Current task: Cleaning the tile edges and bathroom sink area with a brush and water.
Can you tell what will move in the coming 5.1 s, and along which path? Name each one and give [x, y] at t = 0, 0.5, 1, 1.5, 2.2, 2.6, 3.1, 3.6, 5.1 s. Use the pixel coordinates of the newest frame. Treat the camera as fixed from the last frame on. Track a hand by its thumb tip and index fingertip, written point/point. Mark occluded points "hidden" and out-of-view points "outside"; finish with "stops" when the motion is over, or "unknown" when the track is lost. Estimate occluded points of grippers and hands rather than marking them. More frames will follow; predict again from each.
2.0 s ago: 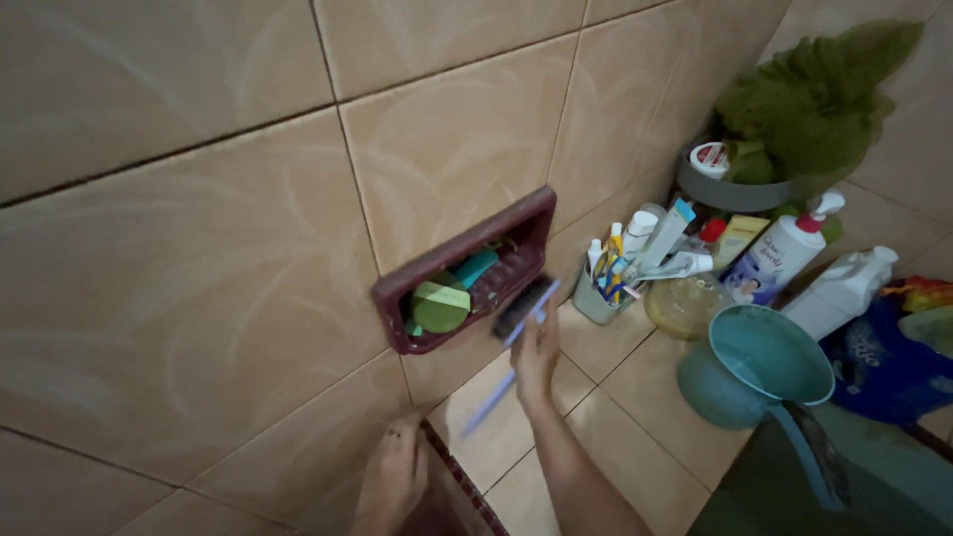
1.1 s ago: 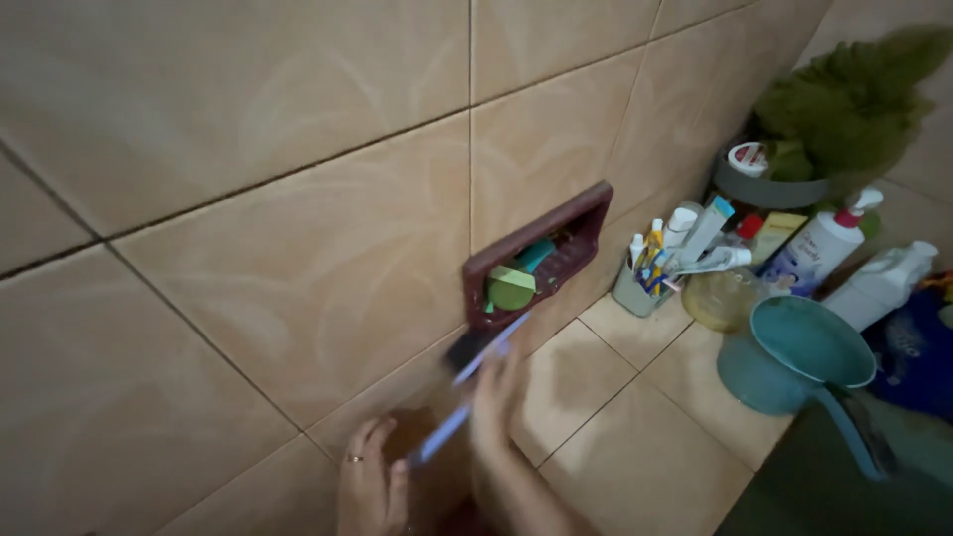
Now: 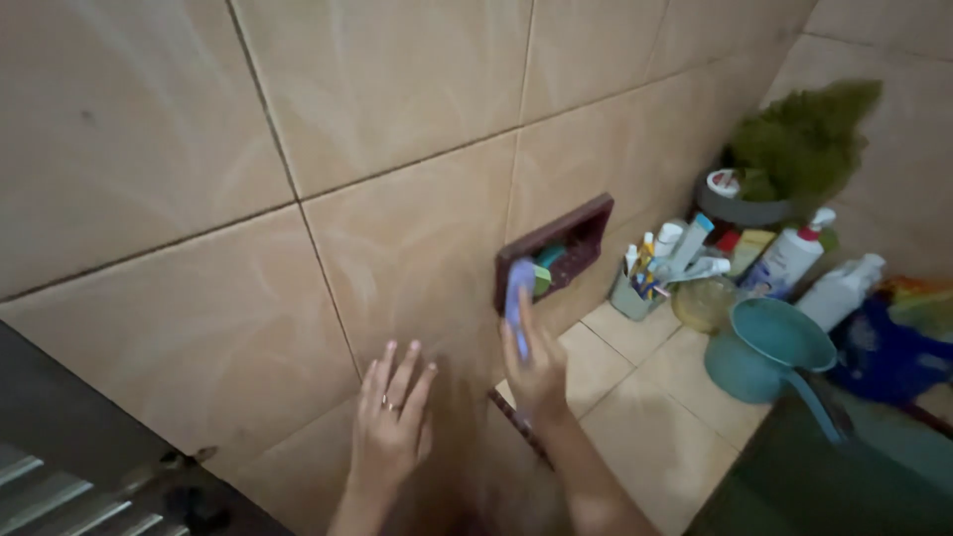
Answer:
purple scrub brush: [518, 310] [618, 267] [584, 248] [554, 259] [570, 391] [573, 417] [590, 402] [582, 431] [582, 431]
teal water dipper: [768, 351] [768, 351] [768, 351] [768, 351] [768, 351] [745, 356] [748, 333] [711, 193] [664, 420]
left hand: [420, 401]/[428, 362] [417, 372]/[427, 318] [405, 389]/[413, 325] [423, 389]/[437, 331] [553, 410]/[522, 374] [559, 451]/[561, 420] [559, 384]/[566, 356] [609, 271]/[616, 217] [496, 309]/[499, 307]
right hand: [505, 341]/[519, 306] [621, 225]/[633, 208] [594, 207]/[586, 216] [575, 213]/[576, 206] [675, 357]/[677, 337] [750, 376]/[741, 392] [775, 353]/[779, 371] [715, 184]/[746, 200] [672, 299]/[688, 321]

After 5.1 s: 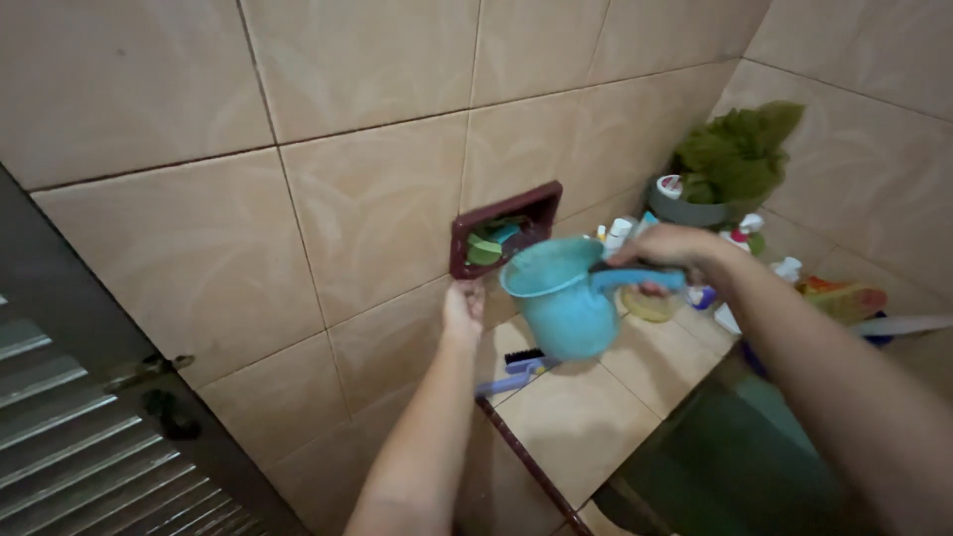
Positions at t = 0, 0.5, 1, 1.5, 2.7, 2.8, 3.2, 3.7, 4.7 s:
purple scrub brush: [515, 377] [516, 367] [513, 367] [578, 286] [533, 223] [549, 209] [461, 265] [421, 321] [413, 324]
teal water dipper: [563, 298] [644, 343] [636, 334] stops
left hand: [469, 279]/[471, 277] [488, 362]/[476, 356] [479, 394]/[480, 389] [490, 323]/[496, 316] [351, 235]/[366, 203] [348, 223]/[366, 178] [350, 216]/[367, 167] stops
right hand: [611, 263]/[622, 281] [675, 368]/[670, 369] [558, 371]/[563, 372] [598, 263]/[619, 248] [549, 195]/[541, 198] [566, 189]/[557, 193] [483, 218]/[487, 212] [445, 267]/[441, 268] [432, 303]/[445, 260]

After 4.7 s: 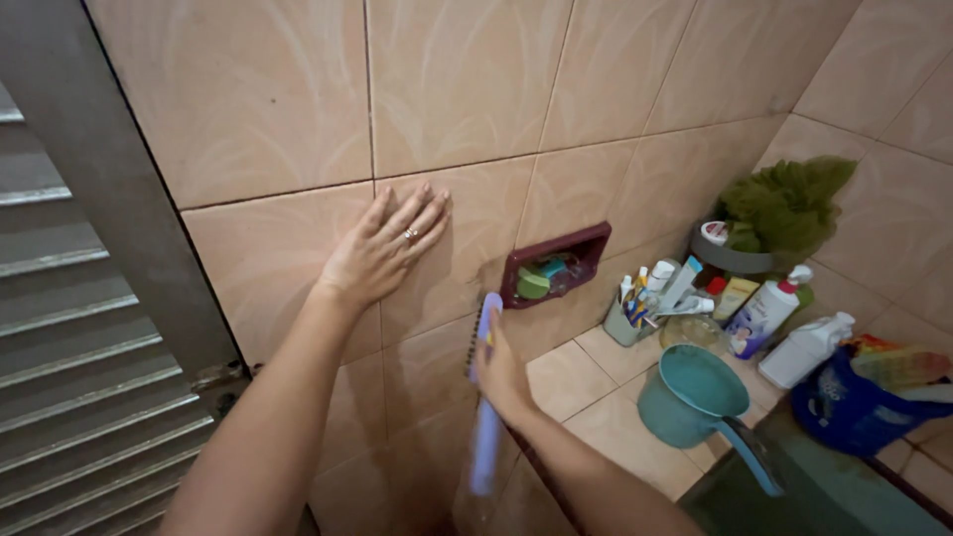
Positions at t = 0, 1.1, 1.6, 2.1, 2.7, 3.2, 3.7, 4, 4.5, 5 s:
purple scrub brush: [485, 365] [508, 285] [562, 320] [516, 347] [576, 263] [603, 237] [641, 218] [614, 236] [596, 312] [552, 325]
left hand: [418, 249]/[447, 206] [412, 250]/[442, 207] [422, 262]/[448, 225] [429, 267]/[454, 225] [434, 268]/[459, 228] [443, 268]/[459, 230] [445, 266]/[459, 229] [443, 264]/[457, 228] stops
right hand: [487, 338]/[503, 296] [504, 314]/[518, 275] [580, 300]/[580, 293] [530, 332]/[528, 325] [568, 277]/[558, 249] [613, 243]/[586, 224] [645, 232]/[624, 206] [620, 246]/[620, 219] [599, 294]/[609, 275] [523, 326]/[522, 322]

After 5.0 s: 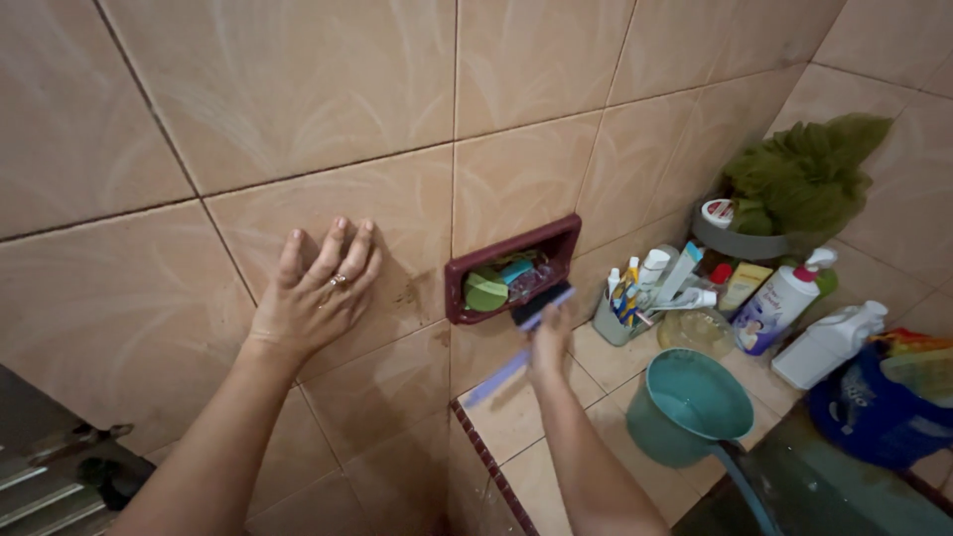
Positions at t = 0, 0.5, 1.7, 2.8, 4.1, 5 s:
purple scrub brush: [530, 331] [474, 412] [465, 378] [461, 381] [462, 391] [515, 391]
teal water dipper: [688, 409] [688, 409] [682, 406] [638, 366] [879, 449] [821, 472]
left hand: [367, 278]/[375, 239] [426, 369]/[420, 340] [457, 423]/[454, 405] [448, 423]/[452, 398] [444, 432]/[446, 411] [507, 427]/[496, 416]
right hand: [496, 334]/[498, 327] [478, 387]/[483, 368] [739, 431]/[727, 446] [626, 381]/[634, 381] outside/[888, 527] [878, 516]/outside

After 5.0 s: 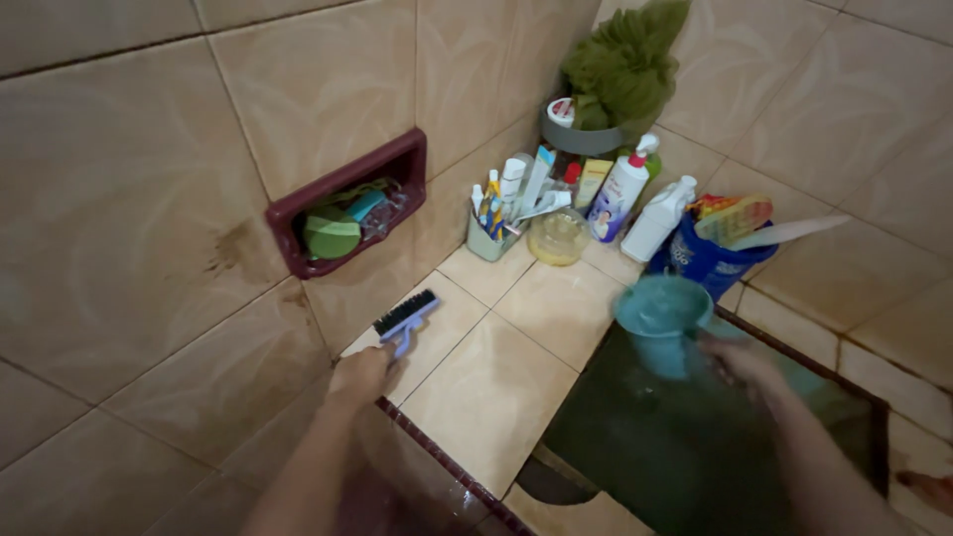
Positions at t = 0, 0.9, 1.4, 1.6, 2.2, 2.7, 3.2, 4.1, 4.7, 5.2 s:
purple scrub brush: [402, 328] [378, 336] [372, 346] [394, 333] [390, 308] [368, 329] [345, 372] [342, 394] [409, 374] [454, 337]
teal water dipper: [664, 323] [590, 315] [561, 302] [552, 313] [554, 308] [509, 114] [507, 222] [470, 245] [577, 322] [576, 301]
left hand: [401, 365]/[388, 357] [364, 383]/[364, 375] [367, 396]/[361, 374] [384, 383]/[377, 365] [370, 359]/[358, 351] [346, 360]/[346, 351] [328, 399]/[325, 396] [321, 426]/[318, 422] [402, 414]/[402, 393] [440, 379]/[441, 356]
right hand: [702, 344]/[708, 361] [630, 344]/[631, 320] [608, 333]/[599, 331] [565, 338]/[577, 312] [578, 320]/[572, 341] [512, 126]/[524, 137] [551, 147]/[536, 186] [499, 161]/[494, 180] [602, 328]/[601, 319] [510, 314]/[512, 284]

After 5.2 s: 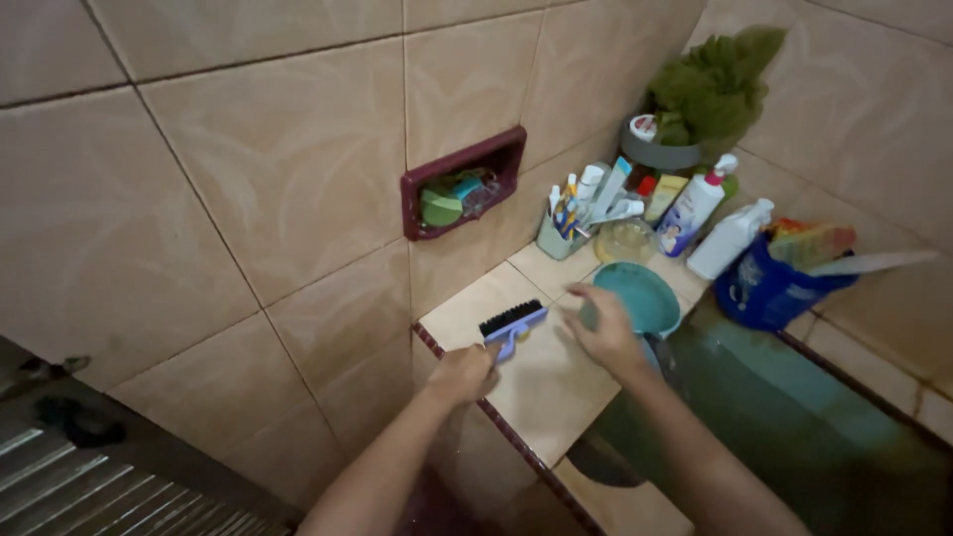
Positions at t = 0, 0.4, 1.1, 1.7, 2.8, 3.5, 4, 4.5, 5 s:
purple scrub brush: [509, 331] [490, 330] [421, 339] [385, 364] [400, 359] [507, 382] [477, 375] [481, 378] [513, 404]
green soap bar: [439, 208] [449, 216] [493, 313] hidden [444, 219] [428, 215] stops
left hand: [491, 368]/[494, 347] [476, 361]/[479, 344] [412, 370]/[404, 364] [363, 393]/[365, 381] [384, 389]/[380, 378] [486, 412]/[488, 388] [429, 388]/[427, 374] [419, 379]/[418, 368] [422, 385]/[422, 376]
right hand: [569, 313]/[574, 285] [444, 231]/[454, 197] [497, 296]/[487, 297] [424, 365]/[430, 370] [469, 203]/[477, 204] [509, 350]/[522, 330] [487, 395]/[475, 371] [488, 400]/[471, 367] [517, 420]/[496, 386]

